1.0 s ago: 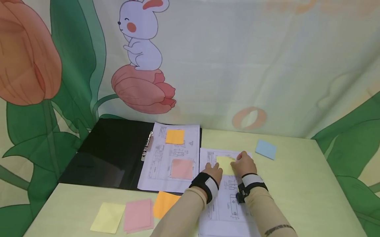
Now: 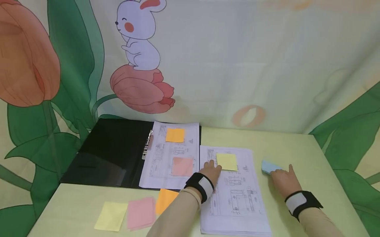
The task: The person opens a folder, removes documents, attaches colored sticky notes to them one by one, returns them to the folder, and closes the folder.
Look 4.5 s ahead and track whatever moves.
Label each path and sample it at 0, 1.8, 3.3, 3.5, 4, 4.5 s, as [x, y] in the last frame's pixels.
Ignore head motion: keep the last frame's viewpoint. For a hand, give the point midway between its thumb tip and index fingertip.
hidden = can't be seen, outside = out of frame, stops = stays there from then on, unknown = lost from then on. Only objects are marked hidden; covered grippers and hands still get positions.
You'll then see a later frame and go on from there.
yellow sticky note: [227, 162] [227, 162] [227, 162] [227, 162] [228, 159] [223, 140]
blue sticky note pad: [271, 168] [110, 214] stops
blue sticky note: hidden [229, 218] [245, 200] [245, 199] [246, 195] [232, 187]
technical drawing sheet: [233, 187] [233, 187] [233, 187] [233, 182] [235, 182] [223, 170]
left hand: [208, 173] [219, 206] [225, 200] stops
right hand: [261, 171] [224, 216] [254, 189] [255, 198] [247, 190] [234, 187]

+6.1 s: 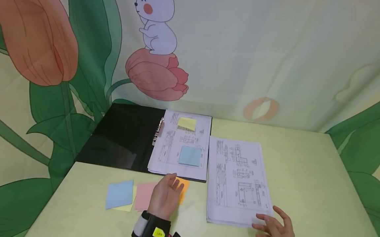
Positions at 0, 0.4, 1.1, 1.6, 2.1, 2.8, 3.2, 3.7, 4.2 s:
pink sticky note pad: [144, 196] [144, 196] [152, 199] [151, 202] [152, 203] [150, 202] [150, 202] [148, 202] [155, 199]
left hand: [170, 164] [168, 159] [151, 184] [152, 185] [153, 185] [153, 183] [154, 183] [155, 184] [155, 194]
right hand: [257, 198] [254, 203] [251, 206] [248, 207] [196, 204] [160, 194] [156, 196] [155, 193] [164, 189]

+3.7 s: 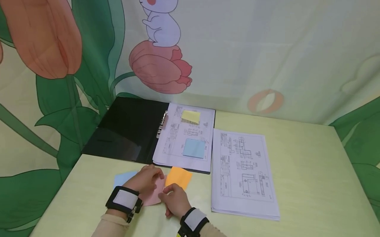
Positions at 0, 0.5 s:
pink sticky note pad: [154, 193] [161, 188]
left hand: [159, 176] [160, 186]
right hand: [161, 185] [169, 181]

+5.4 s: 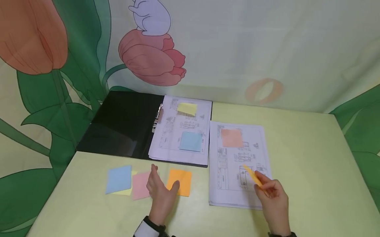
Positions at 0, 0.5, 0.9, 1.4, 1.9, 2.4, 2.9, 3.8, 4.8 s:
technical drawing sheet: [239, 163] [239, 163] [239, 163] [239, 163] [239, 163] [245, 160] [244, 144] [181, 132] [181, 131]
pink sticky note: [232, 138] [232, 138] [232, 138] [232, 138] [232, 138] [233, 138] [238, 119] [181, 115] [182, 111]
orange sticky note: [254, 178] [249, 174] [249, 174] [248, 178] [253, 179] [253, 175] [253, 159] [191, 146] [188, 144]
left hand: [168, 166] [229, 176] [229, 176] [232, 177] [232, 175] [234, 171] [234, 163] [181, 146] unknown
right hand: [244, 178] [243, 173] [243, 173] [239, 177] [259, 174] [263, 167] [256, 149] [232, 190] [251, 186]

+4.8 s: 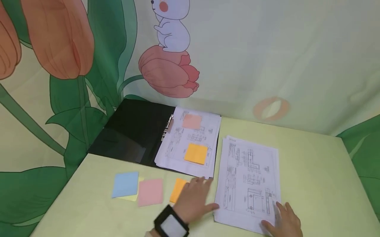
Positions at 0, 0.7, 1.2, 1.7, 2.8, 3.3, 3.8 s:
blue sticky note pad: [125, 185] [129, 175] [218, 205] [216, 208] [132, 192] stops
blue sticky note: hidden hidden hidden [215, 201] [278, 208] [229, 201] [250, 160]

